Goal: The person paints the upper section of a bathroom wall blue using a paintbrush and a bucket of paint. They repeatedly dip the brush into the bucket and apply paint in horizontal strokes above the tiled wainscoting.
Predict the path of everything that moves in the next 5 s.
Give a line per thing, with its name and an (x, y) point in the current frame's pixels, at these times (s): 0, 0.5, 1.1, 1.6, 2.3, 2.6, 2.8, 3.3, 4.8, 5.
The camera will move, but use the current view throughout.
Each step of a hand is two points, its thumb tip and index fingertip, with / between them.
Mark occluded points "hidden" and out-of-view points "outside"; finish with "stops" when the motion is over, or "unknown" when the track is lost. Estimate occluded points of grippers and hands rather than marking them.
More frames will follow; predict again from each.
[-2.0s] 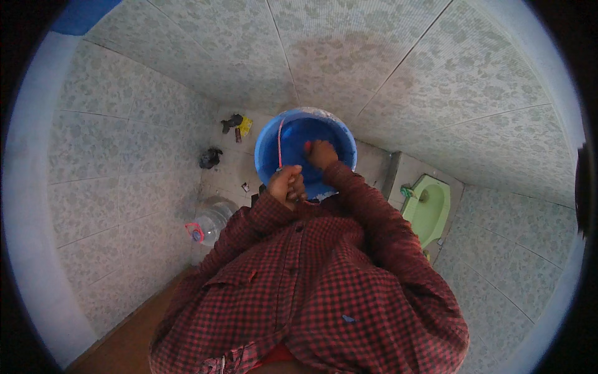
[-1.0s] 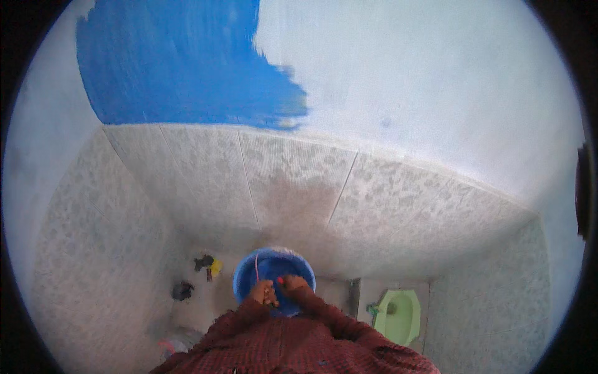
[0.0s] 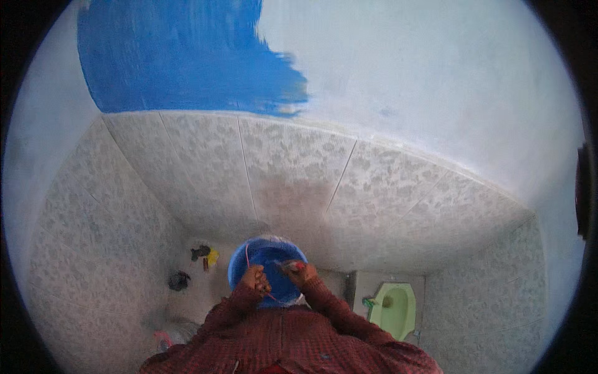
blue paint bucket: (268, 272) (267, 271) (255, 271) (250, 274) (250, 274) (251, 273) (252, 272) (252, 272) (265, 271) (263, 271)
paintbrush with red-tipped handle: (289, 267) (295, 265) (318, 224) (377, 120) (325, 129) (253, 114) (353, 126) (408, 144) (354, 150) (411, 166)
left hand: (259, 267)/(255, 275) (255, 263)/(249, 273) (243, 263)/(236, 272) (239, 268)/(233, 277) (238, 270)/(233, 278) (236, 267)/(233, 275) (238, 266)/(233, 275) (240, 265)/(235, 272) (253, 273)/(251, 272) (248, 262)/(244, 269)
right hand: (283, 269)/(287, 268) (296, 266)/(295, 264) (330, 230)/(330, 230) (388, 130)/(391, 124) (322, 131)/(330, 120) (257, 117)/(263, 108) (352, 129)/(362, 122) (405, 142)/(412, 136) (361, 162)/(359, 141) (414, 175)/(415, 161)

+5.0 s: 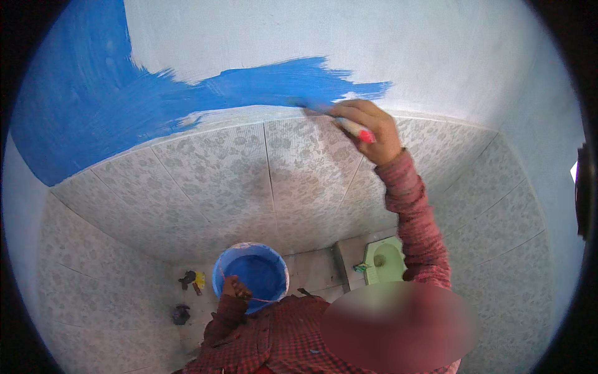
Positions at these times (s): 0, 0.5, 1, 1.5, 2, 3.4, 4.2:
paintbrush with red-tipped handle: (335, 118) (390, 113) (218, 141) (170, 155) (257, 134) (185, 161) (231, 136)
right hand: (343, 125)/(337, 110) (397, 121)/(388, 105) (232, 141)/(220, 135) (183, 155)/(173, 150) (272, 135)/(252, 125) (192, 157)/(184, 146) (249, 134)/(226, 124)

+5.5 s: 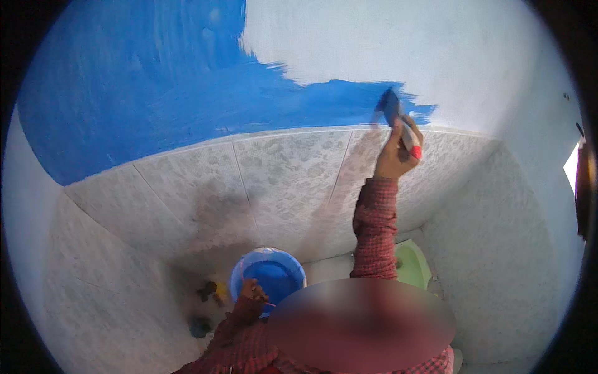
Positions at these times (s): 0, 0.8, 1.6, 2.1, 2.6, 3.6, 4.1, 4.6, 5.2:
blue paint bucket: (267, 281) (246, 280) (233, 286) (222, 282) (225, 282) (222, 282) (231, 282) (243, 285) (256, 284)
paintbrush with red-tipped handle: (401, 122) (278, 133) (169, 165) (276, 131) (246, 137) (289, 121) (354, 109) (457, 121) (466, 124)
left hand: (252, 279)/(252, 289) (233, 279)/(230, 289) (228, 284)/(223, 292) (209, 279)/(206, 288) (210, 280)/(207, 289) (211, 277)/(207, 285) (228, 293)/(222, 285) (216, 281)/(217, 289) (233, 287)/(233, 292)
right hand: (400, 123)/(405, 119) (277, 135)/(280, 130) (170, 168)/(167, 154) (280, 130)/(289, 124) (249, 144)/(253, 136) (296, 127)/(294, 118) (363, 109)/(368, 101) (467, 127)/(466, 122) (473, 126)/(473, 122)

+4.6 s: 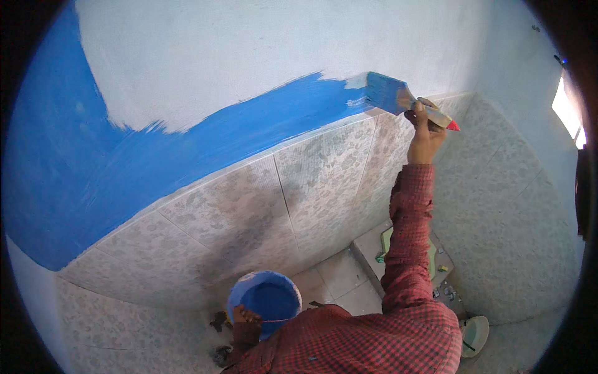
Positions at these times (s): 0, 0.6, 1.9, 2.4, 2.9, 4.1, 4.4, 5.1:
blue paint bucket: (264, 304) (274, 301) (287, 294) stops
paintbrush with red-tipped handle: (410, 102) (422, 99) (366, 127) (430, 104) (389, 121) (439, 92) (374, 123) (388, 115)
left hand: (239, 306)/(242, 313) (255, 309)/(256, 312) (265, 295)/(265, 305) (264, 295)/(264, 304) (265, 294)/(266, 305) (264, 296)/(264, 306) (262, 298)/(264, 306) (275, 300)/(273, 305)
right hand: (421, 105)/(420, 99) (430, 99)/(430, 94) (361, 123)/(370, 120) (429, 101)/(432, 103) (387, 118)/(393, 116) (435, 96)/(439, 90) (372, 130)/(378, 115) (384, 119)/(391, 108)

